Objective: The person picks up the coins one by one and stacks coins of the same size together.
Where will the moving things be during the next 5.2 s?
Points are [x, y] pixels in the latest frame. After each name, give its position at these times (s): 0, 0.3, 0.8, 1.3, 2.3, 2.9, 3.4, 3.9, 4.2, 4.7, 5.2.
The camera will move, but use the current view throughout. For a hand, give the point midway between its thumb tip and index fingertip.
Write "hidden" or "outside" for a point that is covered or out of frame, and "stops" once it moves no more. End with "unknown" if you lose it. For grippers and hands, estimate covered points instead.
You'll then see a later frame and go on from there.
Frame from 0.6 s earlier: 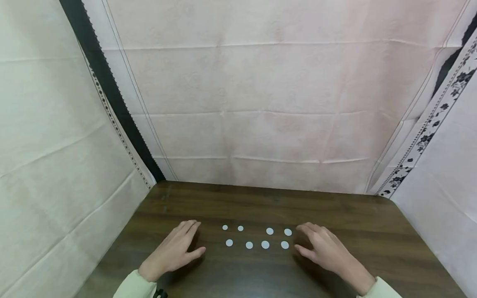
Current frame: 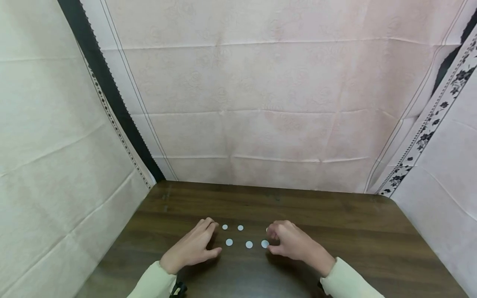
medium silver coin: [249, 244] [249, 244] [249, 244] [249, 244] [249, 244] [249, 244] [248, 248] [250, 254] [251, 259] stops
left hand: [218, 238] [229, 239] [239, 242] [244, 246] [246, 247] [245, 246] [245, 249] [246, 256] [249, 261] [248, 264] [237, 262]
right hand: [267, 242] [257, 244] [250, 244] [249, 247] [249, 247] [252, 248] [253, 251] [254, 258] [256, 261] [255, 264] [252, 263]

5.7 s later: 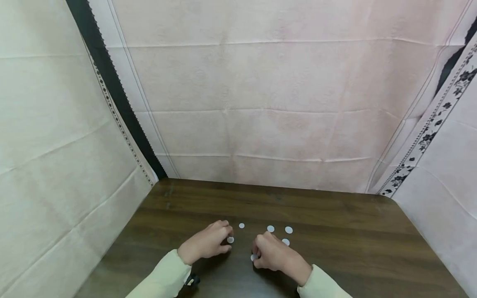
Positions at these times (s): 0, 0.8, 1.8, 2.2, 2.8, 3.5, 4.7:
medium silver coin: [230, 240] [230, 240] [232, 241] [232, 242] [235, 246] [240, 252] [249, 255]
left hand: [230, 244] [230, 242] [229, 243] [229, 244] [231, 249] [236, 254] [244, 258]

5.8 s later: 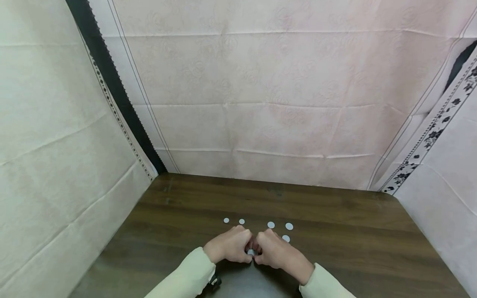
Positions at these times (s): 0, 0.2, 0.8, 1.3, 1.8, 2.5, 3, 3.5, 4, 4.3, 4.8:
left hand: [246, 255] [245, 256] [245, 253] [245, 252] [246, 252] [247, 253] [247, 253] [247, 253] [247, 253] [247, 253] [233, 245]

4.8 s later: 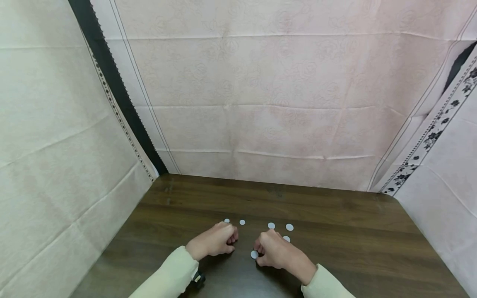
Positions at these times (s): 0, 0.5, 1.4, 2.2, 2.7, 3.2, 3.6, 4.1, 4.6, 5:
small silver coin: [227, 221] [227, 221] [227, 221] [227, 220] [228, 221] [228, 221] [229, 224] [230, 230] [232, 237] [234, 243]
left hand: [234, 245] [226, 233] [224, 220] [226, 222] [224, 222] [224, 223] [224, 226] [226, 233] [227, 238] [230, 244]

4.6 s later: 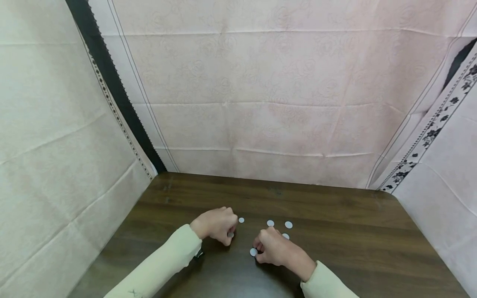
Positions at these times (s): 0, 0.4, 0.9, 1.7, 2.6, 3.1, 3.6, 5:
small silver coin: [231, 235] [233, 242] [237, 248] [239, 251] stops
left hand: [226, 236] [229, 243] [231, 249] [233, 252] [237, 252] stops
right hand: [254, 254] [254, 254] [254, 254] [254, 255] [255, 255] [251, 237] [245, 226] [240, 224]

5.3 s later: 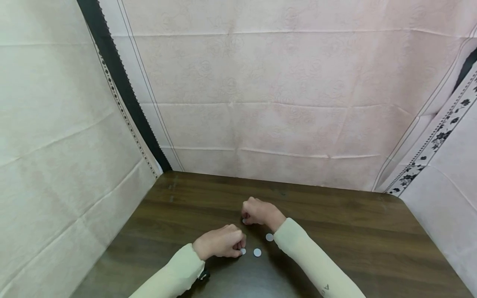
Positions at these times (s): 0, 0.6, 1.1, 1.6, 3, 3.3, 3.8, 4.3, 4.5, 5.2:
small silver coin: [244, 220] [245, 221] [245, 222] [247, 222] [252, 242] [251, 246] [245, 251] stops
right hand: [243, 223] [245, 223] [243, 224] [246, 224] [252, 243] [250, 248] [246, 253] stops

